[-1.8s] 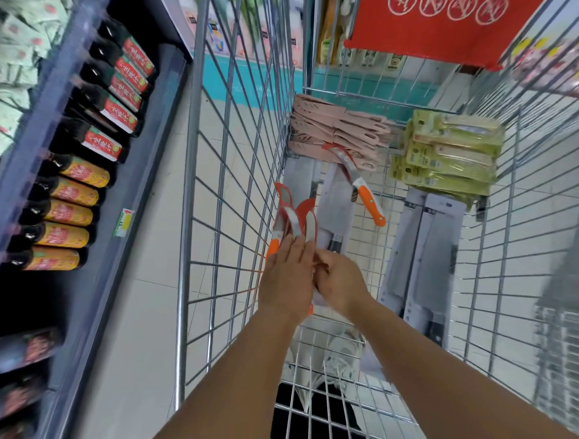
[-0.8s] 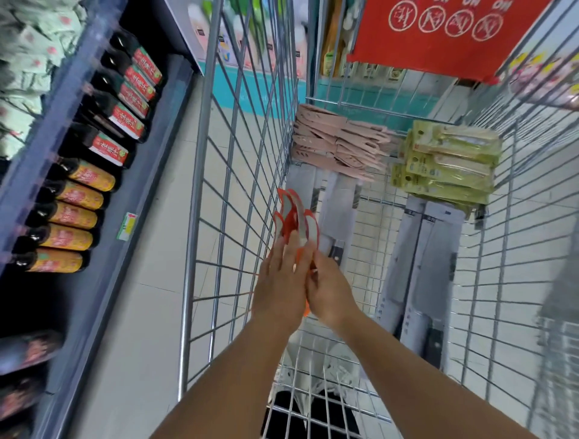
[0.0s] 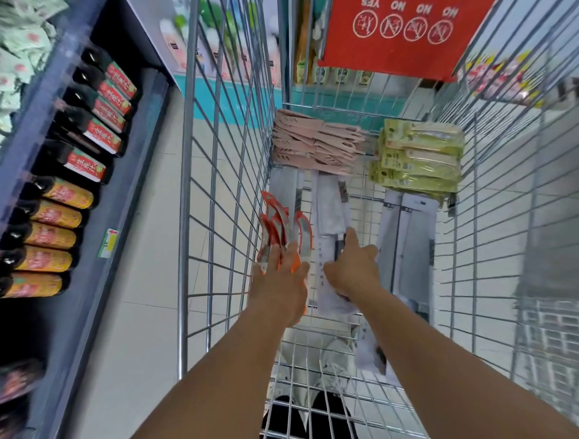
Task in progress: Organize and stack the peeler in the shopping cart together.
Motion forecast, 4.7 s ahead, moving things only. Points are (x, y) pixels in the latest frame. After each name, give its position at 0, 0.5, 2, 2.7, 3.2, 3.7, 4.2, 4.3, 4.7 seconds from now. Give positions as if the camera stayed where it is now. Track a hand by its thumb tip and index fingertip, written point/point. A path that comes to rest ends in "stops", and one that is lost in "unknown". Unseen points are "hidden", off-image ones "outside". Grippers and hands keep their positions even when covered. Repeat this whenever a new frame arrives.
bunch of orange-handled knives: (286, 240) (285, 245) (291, 261) (303, 263) (307, 258) (314, 253) (317, 265) (316, 267) (320, 270)
packaged black-handled kitchen knife: (335, 240) (353, 271) (413, 288) (427, 270) stops
packaged riveted-handle kitchen knife: (286, 188) (286, 188) (286, 188) (286, 188) (286, 188) (286, 188) (287, 222) (287, 226) (288, 229)
left hand: (297, 288)/(306, 256) (304, 304)/(307, 265) (315, 308)/(316, 273) (318, 298)/(320, 260) (302, 283)/(301, 252) (288, 280)/(277, 249) (289, 269)/(287, 252) (287, 279)/(271, 259) (281, 279)/(276, 273)
right hand: (332, 262)/(351, 225) (367, 316)/(375, 279) (416, 335)/(429, 286) (340, 290)/(348, 255) (313, 275)/(316, 251) (307, 264)/(307, 239) (300, 260)/(312, 238) (300, 267)/(315, 237) (300, 270)/(318, 237)

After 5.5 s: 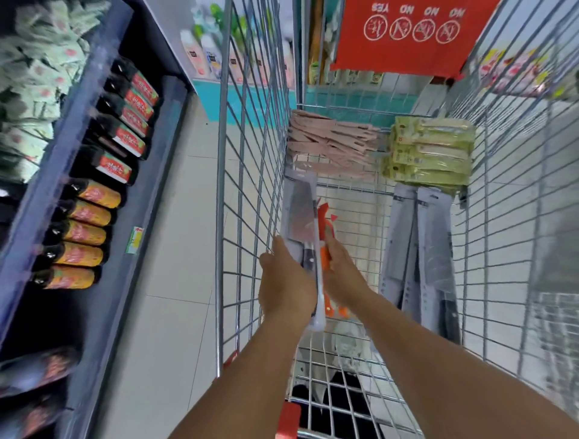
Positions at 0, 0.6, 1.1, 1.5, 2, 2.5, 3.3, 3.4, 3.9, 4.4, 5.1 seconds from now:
bunch of orange-handled knives: (327, 262) (324, 266) (321, 269) (321, 269) (305, 257) (302, 257) (302, 271) stops
packaged black-handled kitchen knife: (437, 262) (437, 262) (437, 262) (437, 262) (437, 262) (437, 262) (437, 262) (437, 262) (437, 269) (435, 270) (455, 285)
packaged riveted-handle kitchen knife: (302, 237) (332, 246) (419, 257) (401, 250) (388, 251) (386, 258) (453, 291) (445, 290) (394, 262) (391, 260) (428, 304)
left hand: (296, 261)/(281, 233) (308, 267)/(301, 235) (396, 285)/(386, 266) (389, 316)/(381, 282) (325, 297)/(337, 266) (323, 297)/(342, 267) (394, 315)/(401, 260) (420, 329)/(422, 276) (387, 322)/(375, 281) (386, 322)/(354, 276) (386, 312)/(361, 266)
right hand: (322, 258)/(323, 220) (334, 238)/(336, 226) (396, 262)/(407, 242) (384, 285)/(392, 261) (372, 301)/(370, 257) (374, 297)/(372, 260) (429, 305)/(450, 253) (444, 308)/(471, 261) (423, 331)/(459, 292) (405, 328)/(459, 294) (446, 331)/(491, 309)

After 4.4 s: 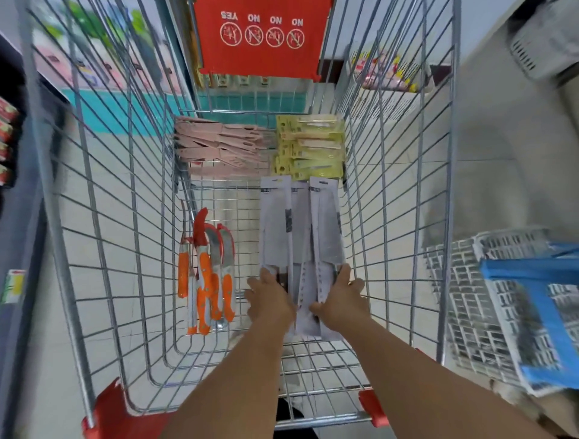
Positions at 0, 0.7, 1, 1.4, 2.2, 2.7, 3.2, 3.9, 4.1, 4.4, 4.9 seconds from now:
packaged black-handled kitchen knife: (327, 249) (334, 261) (332, 269) (51, 45) hidden hidden hidden hidden hidden hidden hidden
packaged riveted-handle kitchen knife: (276, 249) (272, 267) (249, 282) hidden hidden hidden hidden hidden hidden hidden hidden
left hand: (294, 305)/(262, 270) (273, 297)/(248, 261) (237, 309)/(238, 272) outside unknown
right hand: (308, 306)/(348, 265) (322, 300)/(359, 272) (300, 320)/(344, 257) unknown

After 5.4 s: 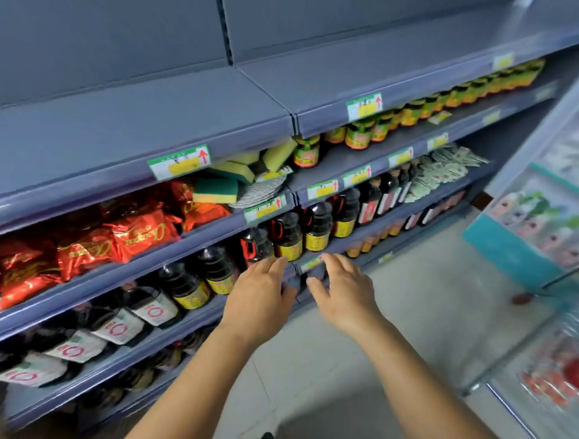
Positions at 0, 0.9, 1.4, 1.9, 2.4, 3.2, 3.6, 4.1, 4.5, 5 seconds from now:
left hand: (296, 281)/(287, 250) outside outside outside outside outside outside outside outside outside
right hand: (310, 272)/(323, 247) outside outside outside outside outside outside outside outside outside

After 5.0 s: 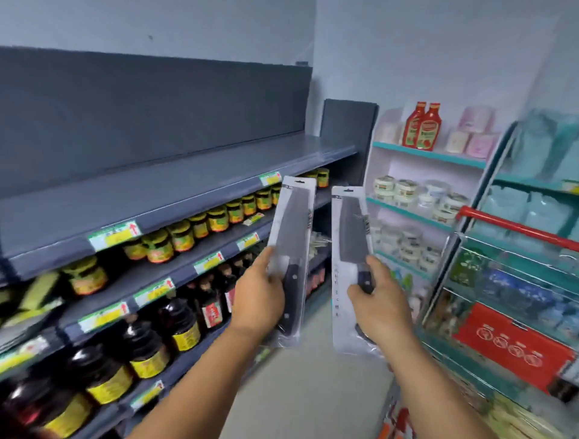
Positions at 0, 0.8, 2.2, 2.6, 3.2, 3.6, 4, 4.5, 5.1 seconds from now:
bunch of orange-handled knives: (396, 424) (396, 424) (396, 424) (396, 424) (396, 424) (396, 424) (396, 424) (396, 424) outside
packaged black-handled chef knife: (291, 253) outside hidden hidden hidden hidden hidden hidden hidden
packaged broad kitchen knife: (351, 261) outside outside outside hidden hidden hidden hidden hidden
left hand: (271, 271)/(272, 241) outside outside outside (209, 428)/(219, 381) outside/(362, 412) outside outside/(428, 436) outside
right hand: (353, 281)/(366, 250) outside outside outside (227, 427)/(257, 394) outside outside outside outside

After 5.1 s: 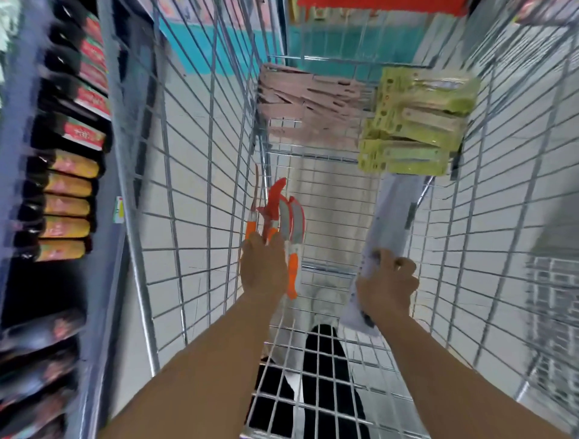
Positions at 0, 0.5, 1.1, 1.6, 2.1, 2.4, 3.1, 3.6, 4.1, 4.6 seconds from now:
bunch of orange-handled knives: (280, 231) (291, 248) (289, 263) (289, 263) (289, 263) (289, 263) (289, 263) (289, 263) hidden hidden
packaged black-handled cleaver: (387, 240) (368, 241) (370, 241) (351, 233) (347, 233) (346, 237) (293, 221) hidden hidden hidden
small curved knives with red sheaths: (272, 210) (292, 230) (294, 230) (283, 233) (294, 222) (292, 233) outside hidden hidden hidden
left hand: (280, 247)/(274, 227) (286, 264)/(263, 258) (285, 257)/(262, 248) (281, 268)/(248, 250) (296, 242)/(273, 232) (293, 253)/(273, 249) outside unknown
right hand: (365, 275)/(378, 255) (349, 288)/(373, 251) (345, 285)/(387, 253) (348, 288)/(373, 246) (345, 283)/(370, 243) (346, 279)/(371, 239) (265, 361)/(281, 331) unknown

